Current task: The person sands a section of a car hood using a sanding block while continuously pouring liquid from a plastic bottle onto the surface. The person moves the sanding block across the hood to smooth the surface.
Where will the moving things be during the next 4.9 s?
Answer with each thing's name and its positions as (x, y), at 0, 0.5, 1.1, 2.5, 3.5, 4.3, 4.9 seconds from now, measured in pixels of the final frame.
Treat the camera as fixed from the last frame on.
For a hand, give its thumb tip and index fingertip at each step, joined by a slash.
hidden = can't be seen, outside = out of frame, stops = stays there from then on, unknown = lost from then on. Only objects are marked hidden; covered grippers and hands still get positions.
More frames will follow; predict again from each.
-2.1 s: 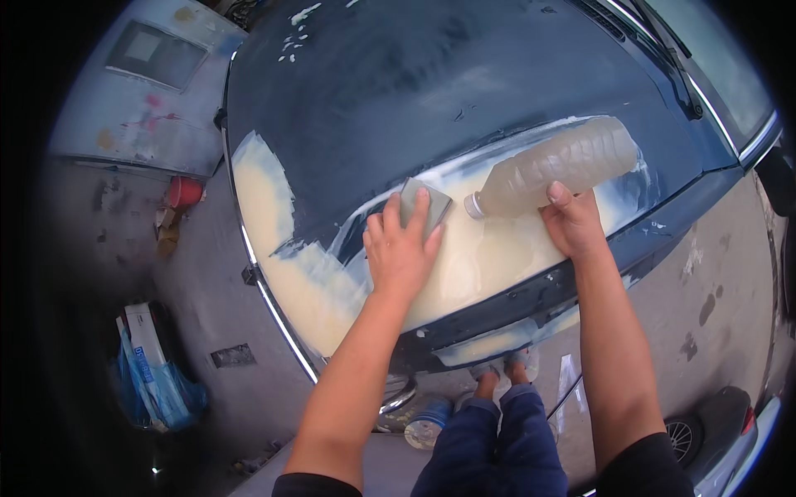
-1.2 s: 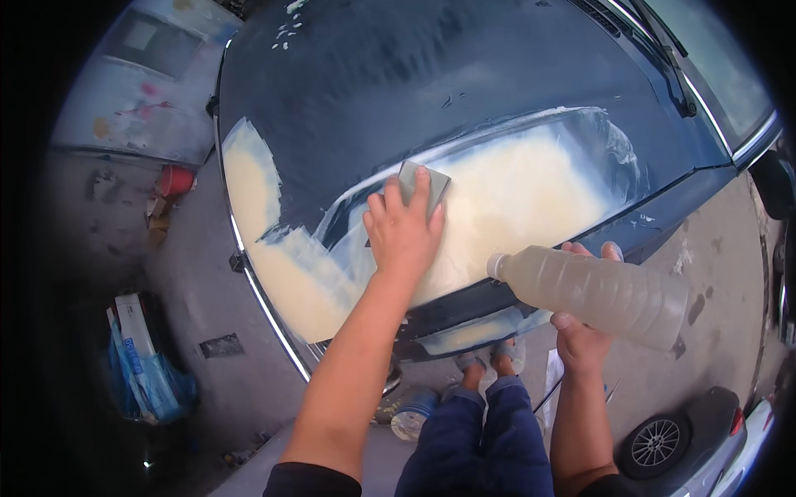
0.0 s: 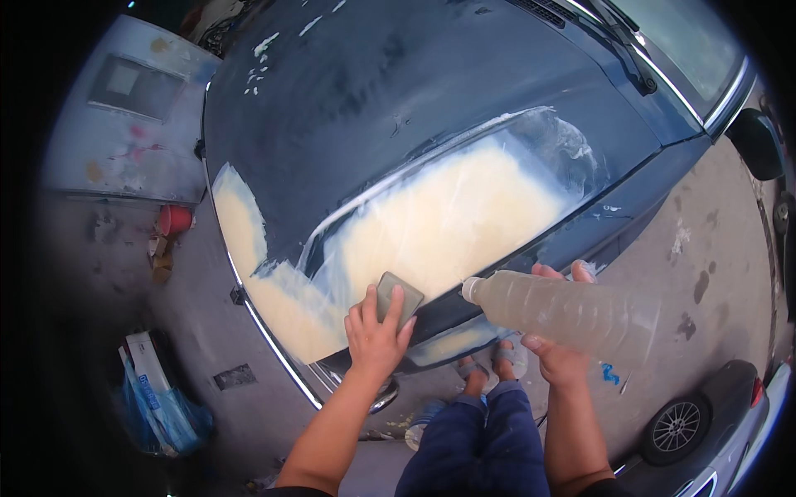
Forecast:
purple sanding block with gray sandpaper: (391, 307) (393, 285) (428, 202) (472, 185) (485, 180) (487, 200) (521, 186)
clear plastic water bottle: (566, 313) (561, 309) (575, 300) (606, 311) (615, 305) (624, 305) (633, 300)
left hand: (411, 314)/(403, 280) (409, 298)/(402, 264) (447, 219)/(440, 182) (485, 203)/(484, 165) (500, 196)/(503, 157) (500, 217)/(506, 178) (532, 208)/(545, 168)
right hand: (518, 343)/(576, 260) (508, 337)/(572, 254) (530, 322)/(588, 254) (556, 329)/(618, 264) (566, 323)/(629, 261) (577, 320)/(635, 262) (593, 315)/(642, 257)

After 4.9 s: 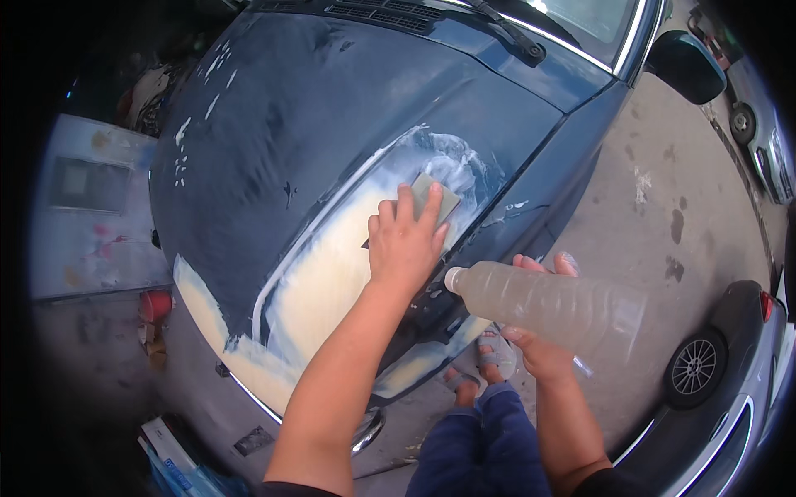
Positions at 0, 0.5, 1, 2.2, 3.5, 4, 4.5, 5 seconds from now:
purple sanding block with gray sandpaper: (419, 215) (437, 239) (433, 245) (365, 284) (332, 346) (301, 321) (283, 317) (279, 327)
clear plastic water bottle: (549, 306) (570, 304) (574, 305) (531, 315) (434, 339) (408, 347) (384, 359) (385, 365)
left hand: (438, 231)/(437, 189) (452, 253)/(458, 212) (450, 267)/(458, 225) (388, 295)/(377, 259) (354, 353)/(331, 326) (321, 319)/(293, 298) (304, 319)/(276, 301) (298, 328)/(269, 311)
right hand: (500, 335)/(554, 254) (518, 331)/(577, 253) (524, 332)/(581, 253) (483, 349)/(541, 260) (393, 379)/(426, 286) (372, 385)/(395, 297) (354, 398)/(368, 313) (361, 405)/(365, 326)

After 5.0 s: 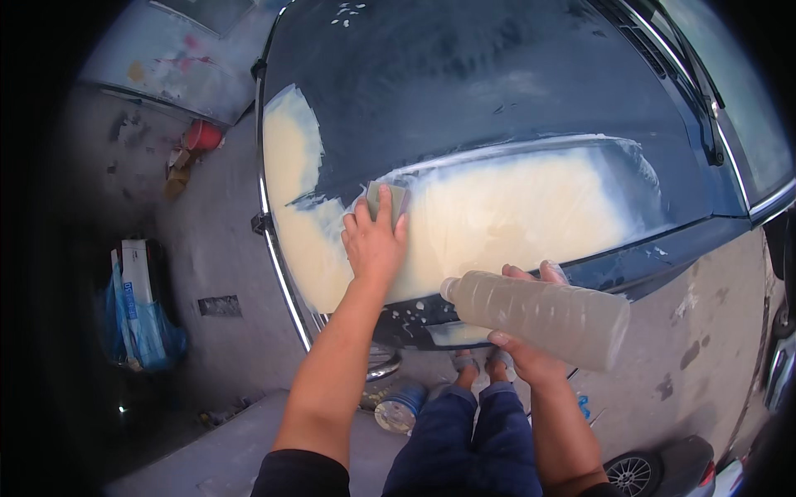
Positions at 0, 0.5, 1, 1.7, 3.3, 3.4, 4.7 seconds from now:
purple sanding block with gray sandpaper: (383, 212) (385, 264) (403, 286) (372, 244) (397, 288) (419, 280) (420, 269)
clear plastic water bottle: (539, 314) (535, 320) (520, 316) (534, 314) (540, 341) (542, 342) (567, 359)
left hand: (402, 225)/(385, 190) (406, 270)/(385, 240) (419, 286)/(396, 256) (393, 243)/(366, 218) (409, 312)/(417, 281) (430, 303)/(441, 269) (432, 286)/(439, 250)
right hand: (480, 342)/(538, 267) (478, 346)/(535, 272) (466, 344)/(519, 270) (483, 345)/(538, 262) (496, 361)/(576, 284) (498, 361)/(578, 286) (511, 382)/(597, 303)

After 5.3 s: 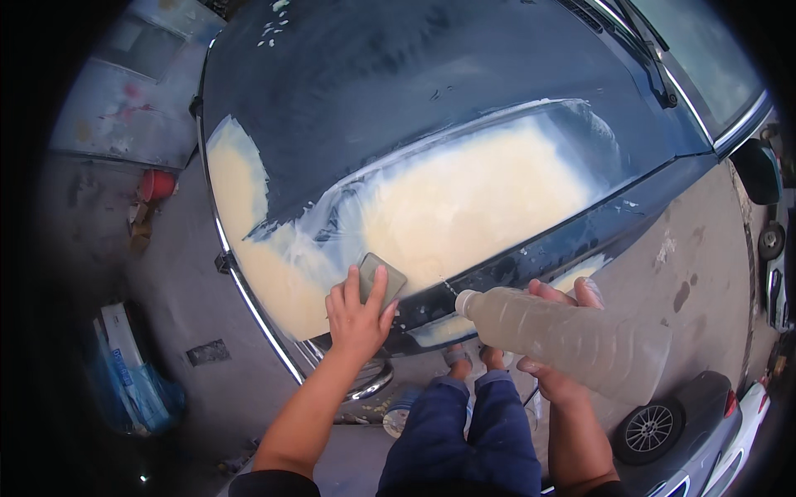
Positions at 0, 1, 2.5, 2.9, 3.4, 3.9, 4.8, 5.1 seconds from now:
purple sanding block with gray sandpaper: (373, 287) (414, 239) (449, 266) (513, 230) (291, 252) (298, 247) stops
clear plastic water bottle: (566, 335) (567, 340) (619, 350) (632, 348) (618, 324) (664, 294) (677, 301) (659, 305)
left hand: (392, 297)/(387, 261) (433, 256)/(433, 216) (453, 283)/(476, 248) (513, 254)/(530, 218) (303, 259)/(282, 230) (458, 205)/(418, 164) (499, 186)/(466, 144) (403, 230)/(359, 204)
right hand: (503, 368)/(577, 276) (514, 369)/(575, 283) (568, 367)/(636, 300) (594, 369)/(650, 302) (574, 349)/(633, 275) (637, 308)/(670, 252) (644, 321)/(684, 261) (656, 304)/(655, 258)

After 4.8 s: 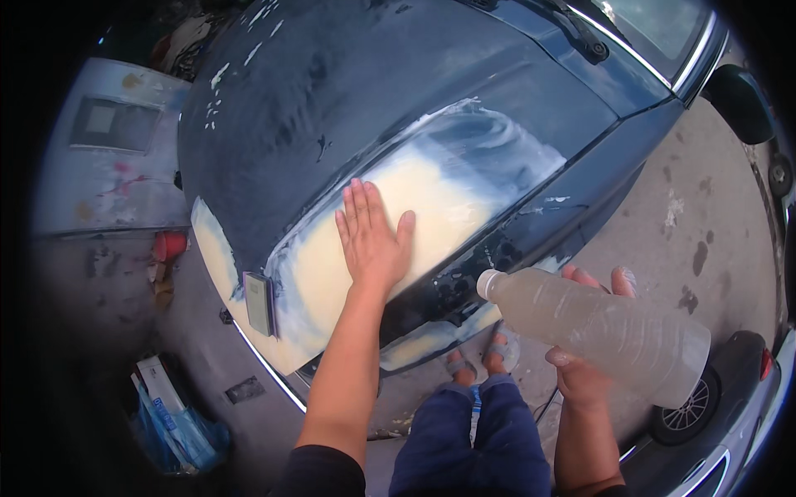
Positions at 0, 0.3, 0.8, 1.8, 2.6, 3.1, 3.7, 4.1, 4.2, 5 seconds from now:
clear plastic water bottle: (597, 327) (563, 337) (588, 329) (560, 325) (593, 328) (599, 326) (654, 298) (667, 306) (666, 305) (660, 301)
left hand: (408, 217)/(368, 185) (339, 274)/(300, 259) (450, 171)/(393, 154) (355, 280)/(308, 275) (412, 251)/(362, 220) (355, 247)/(308, 238) (568, 171)/(550, 123) (464, 194)/(414, 158) (511, 166)/(466, 124) (532, 153)/(482, 111)
right hand: (537, 358)/(616, 267) (555, 337)/(558, 276) (532, 367)/(598, 269) (514, 360)/(571, 261) (557, 354)/(603, 269) (558, 353)/(607, 266) (627, 316)/(664, 248) (639, 325)/(673, 254) (640, 322)/(672, 256) (631, 324)/(667, 249)

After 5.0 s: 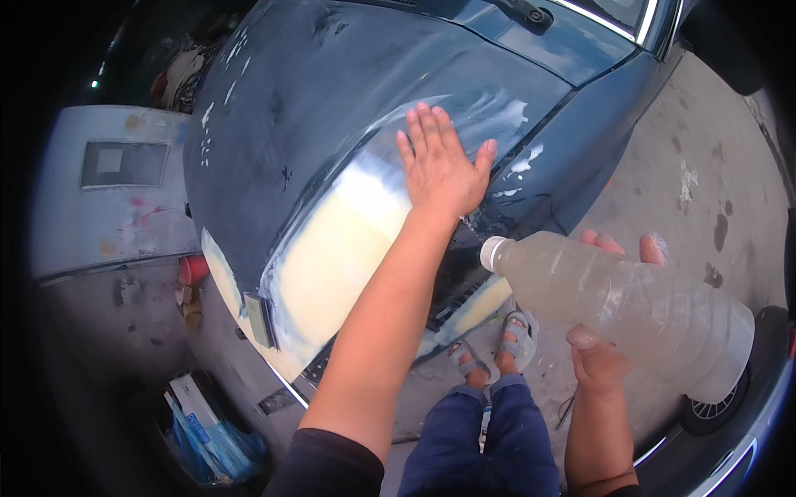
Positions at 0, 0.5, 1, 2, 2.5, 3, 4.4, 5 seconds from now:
clear plastic water bottle: (623, 306) (555, 302) (530, 321) (597, 292) (570, 307) (505, 328) (350, 343) (384, 346)
left hand: (486, 145)/(427, 112) (381, 205)/(335, 180) (343, 249)/(301, 241) (491, 156)/(454, 110) (440, 261)/(430, 212) (376, 302)/(354, 266) (346, 308)/(306, 289) (314, 271)/(280, 274)
right hand: (567, 339)/(641, 234) (488, 347)/(571, 220) (467, 369)/(536, 240) (546, 321)/(625, 225) (505, 339)/(592, 236) (450, 367)/(517, 251) (317, 378)/(370, 275) (341, 379)/(412, 272)

